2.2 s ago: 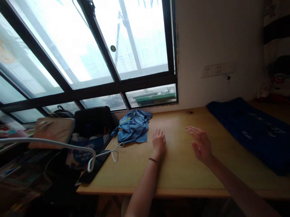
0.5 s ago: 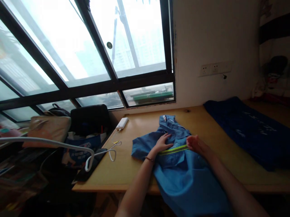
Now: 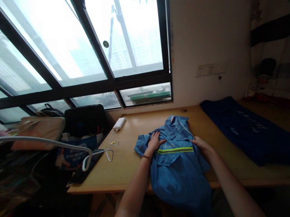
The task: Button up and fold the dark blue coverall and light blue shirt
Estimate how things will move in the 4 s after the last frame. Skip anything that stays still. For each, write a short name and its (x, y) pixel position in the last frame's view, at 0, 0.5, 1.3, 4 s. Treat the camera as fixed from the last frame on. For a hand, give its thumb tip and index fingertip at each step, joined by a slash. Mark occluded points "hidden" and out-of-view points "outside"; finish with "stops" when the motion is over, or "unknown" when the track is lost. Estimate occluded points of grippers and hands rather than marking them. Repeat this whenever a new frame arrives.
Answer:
light blue shirt with yellow stripe: (177, 163) (183, 154) (186, 153) (167, 154)
left hand: (165, 141)/(160, 132) (151, 131)/(150, 128) (180, 136)/(180, 130) (179, 189)/(176, 174)
right hand: (188, 140)/(188, 140) (259, 144)/(245, 141) outside/(287, 140) (217, 189)/(203, 175)

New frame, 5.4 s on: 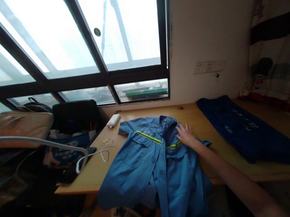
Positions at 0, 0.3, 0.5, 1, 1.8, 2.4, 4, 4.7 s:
light blue shirt with yellow stripe: (159, 159) (161, 158) (168, 155) (198, 148) (181, 150) (177, 147) (178, 150) (177, 150)
right hand: (175, 135)/(175, 127) (173, 150)/(173, 140) (181, 139)/(180, 131) (193, 122)/(192, 121) (188, 166)/(186, 163) (172, 128)/(168, 125) (176, 124)/(174, 125) (173, 126)/(170, 125)

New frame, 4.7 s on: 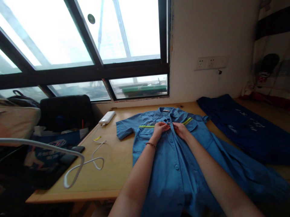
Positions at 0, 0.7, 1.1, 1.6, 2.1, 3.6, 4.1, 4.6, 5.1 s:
left hand: (168, 124)/(167, 125) (169, 124)/(167, 126) (167, 124)/(164, 123) (166, 123)/(162, 122) (167, 124)/(162, 122) (170, 140)/(170, 137) (168, 132)/(166, 132) stops
right hand: (172, 123)/(169, 123) (169, 127)/(169, 126) (168, 126)/(170, 123) (168, 126)/(168, 122) (169, 125)/(168, 121) (176, 129)/(173, 131) (171, 131)/(169, 130) (170, 132)/(167, 131) (169, 136)/(167, 130)

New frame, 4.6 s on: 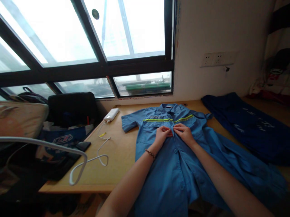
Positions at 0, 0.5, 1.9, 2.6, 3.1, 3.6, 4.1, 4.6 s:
light blue shirt with yellow stripe: (178, 145) (178, 145) (177, 145) (174, 138) stops
left hand: (172, 130)/(170, 130) (172, 129)/(169, 129) (171, 131)/(167, 125) (169, 127)/(168, 118) (171, 138)/(169, 136) (172, 134)/(169, 134) (172, 134)/(168, 133) (170, 134)/(166, 131)
right hand: (174, 129)/(172, 129) (174, 134)/(171, 128) (174, 131)/(173, 126) (171, 140)/(174, 137) (178, 132)/(177, 135) (174, 132)/(172, 134) (172, 136)/(171, 136) (172, 136)/(170, 131)

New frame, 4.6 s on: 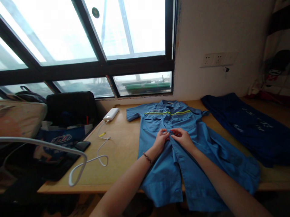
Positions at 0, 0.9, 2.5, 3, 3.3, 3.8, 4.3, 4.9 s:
light blue shirt with yellow stripe: (174, 140) (174, 140) (173, 131) stops
left hand: (171, 134)/(166, 131) (171, 134)/(167, 131) (173, 146)/(170, 142) (170, 135)/(168, 136) (171, 135)/(168, 135) (172, 136)/(168, 136) (171, 136)/(167, 133) (167, 137)/(162, 131)

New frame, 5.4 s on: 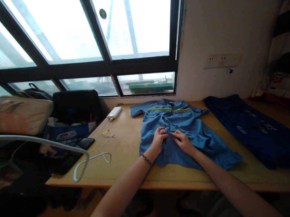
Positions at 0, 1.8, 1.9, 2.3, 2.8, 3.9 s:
left hand: (170, 136)/(165, 129) (167, 140)/(166, 125) (167, 142)/(168, 125) (172, 141)/(173, 129) (177, 141)/(176, 137) (173, 138)/(173, 136)
right hand: (174, 138)/(168, 132) (167, 158)/(167, 151) (166, 157)/(168, 151) (168, 149)/(172, 145) (184, 127)/(185, 127) (175, 134)/(173, 138)

